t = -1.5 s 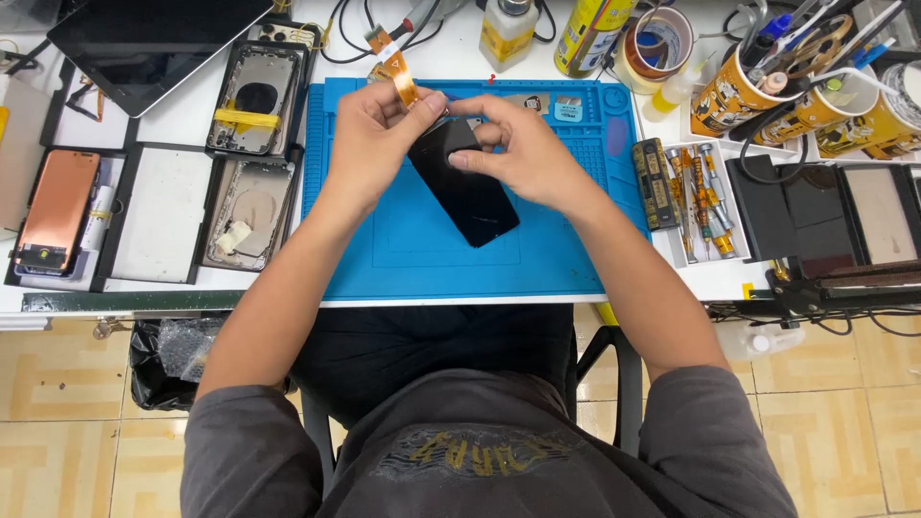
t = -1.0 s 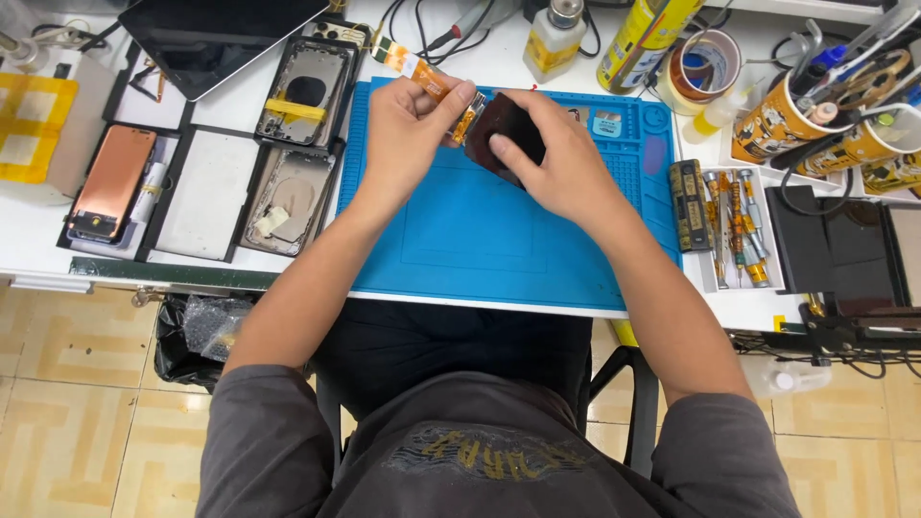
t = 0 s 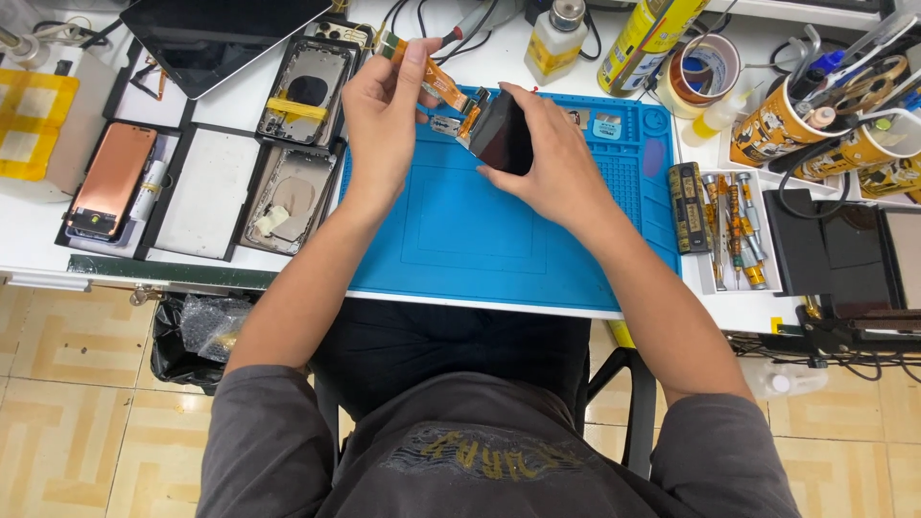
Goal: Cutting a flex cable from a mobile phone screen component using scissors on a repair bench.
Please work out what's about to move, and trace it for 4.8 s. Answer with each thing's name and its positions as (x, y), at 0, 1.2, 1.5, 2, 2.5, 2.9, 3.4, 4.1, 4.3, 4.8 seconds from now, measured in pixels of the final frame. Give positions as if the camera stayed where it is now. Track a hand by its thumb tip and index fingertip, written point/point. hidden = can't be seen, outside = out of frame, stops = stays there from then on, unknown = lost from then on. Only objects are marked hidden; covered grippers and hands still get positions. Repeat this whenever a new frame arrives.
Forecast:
black phone screen with orange flex cable: (499, 135) (508, 167) (504, 172) (496, 219) (498, 221) (502, 227) (513, 225) (518, 222) (519, 223) (531, 220)
left hand: (416, 52)/(439, 46) (419, 51)/(426, 22) (426, 56)/(423, 23) (469, 89)/(468, 63) (486, 106)/(490, 77) (500, 118)/(509, 100) (510, 127)/(510, 115) (516, 136)/(519, 129) (521, 136)/(519, 133) (532, 125)/(521, 119)
right hand: (480, 174)/(504, 85) (503, 150)/(506, 127) (498, 153)/(506, 150) (498, 201)/(538, 185) (497, 178)/(504, 169) (513, 109)/(508, 98) (525, 119)/(520, 118) (531, 120)/(527, 117) (526, 121)/(526, 123) (564, 112)/(554, 107)

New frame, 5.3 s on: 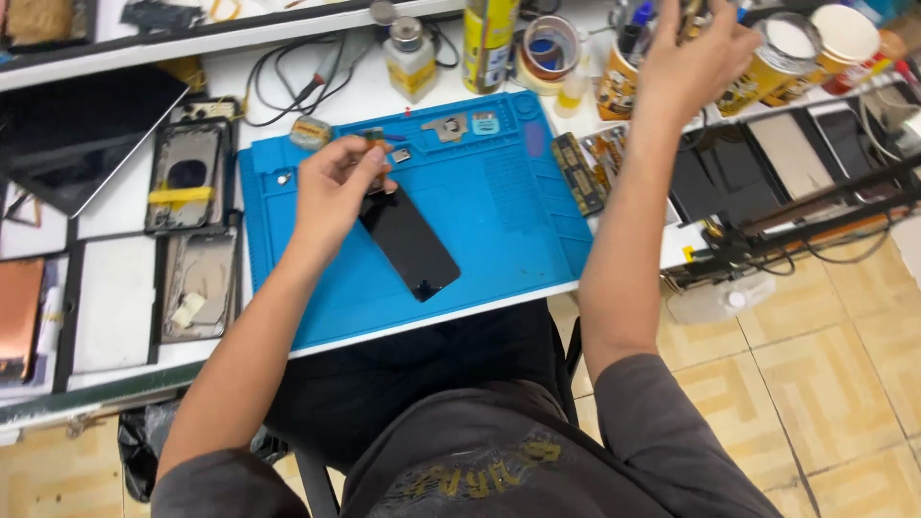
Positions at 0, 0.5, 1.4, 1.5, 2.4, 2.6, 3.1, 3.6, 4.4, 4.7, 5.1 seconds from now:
black phone screen with orange flex cable: (409, 242) (394, 242) (385, 248) (386, 248) (374, 241) (374, 218) (375, 196) (344, 208) (287, 246) (300, 244) (338, 246)
gold-handled scissors: (691, 23) (782, 20) (420, 90) (425, 87) (387, 155) (403, 131) (401, 124) (386, 142) (446, 142) (445, 130) (470, 80)
left hand: (380, 151)/(387, 155) (356, 146)/(361, 135) (327, 140)/(330, 129) (325, 138)/(325, 130) (277, 125)/(277, 118) (285, 123)/(313, 112) (339, 151)/(334, 169) (317, 143)/(322, 129) (302, 144)/(300, 126) (326, 157)/(328, 123) (378, 163)/(385, 140)
right hand: outside (780, 23)/(820, 12) (459, 83)/(450, 132) (473, 68)/(462, 142) (371, 212)/(384, 182) (377, 192)/(392, 160) (385, 173)/(389, 146) (383, 196)/(380, 175) (452, 187)/(444, 172) (458, 180)/(443, 159) (424, 127)/(442, 91)

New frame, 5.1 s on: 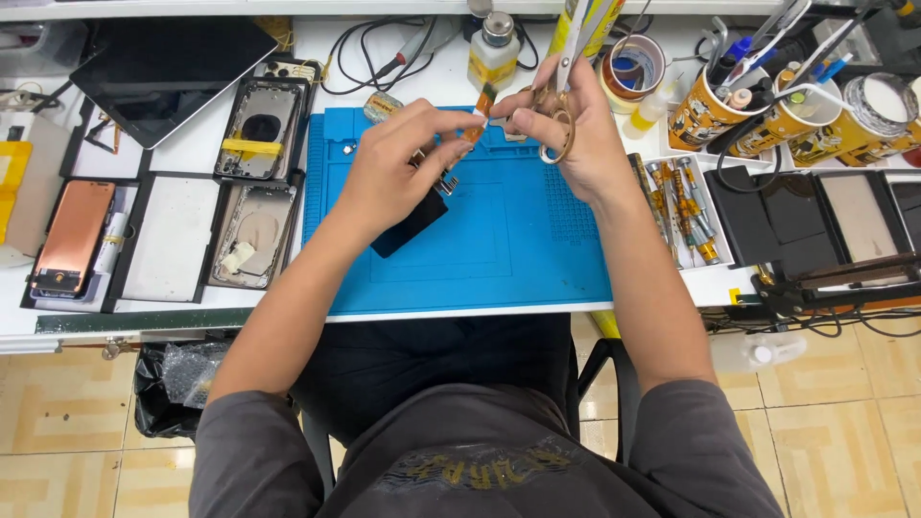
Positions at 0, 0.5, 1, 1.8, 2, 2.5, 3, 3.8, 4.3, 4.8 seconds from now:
black phone screen with orange flex cable: (409, 216) (446, 254) (436, 242) (408, 231) stops
gold-handled scissors: (563, 79) (566, 83) (512, 111) (530, 153) (531, 158) (536, 151) (533, 150) (528, 150) stops
left hand: (463, 143)/(477, 121) (503, 169)/(516, 150) (495, 168)/(490, 127) (434, 119)/(441, 97) (438, 123)/(440, 92) (445, 130)/(446, 91) (446, 130)/(448, 97) stops
right hand: (516, 116)/(538, 84) (519, 117)/(540, 97) (480, 137)/(504, 118) (539, 189)/(530, 181) (539, 193)/(529, 182) (542, 188)/(529, 173) (538, 187)/(526, 170) (535, 189)/(521, 170) stops

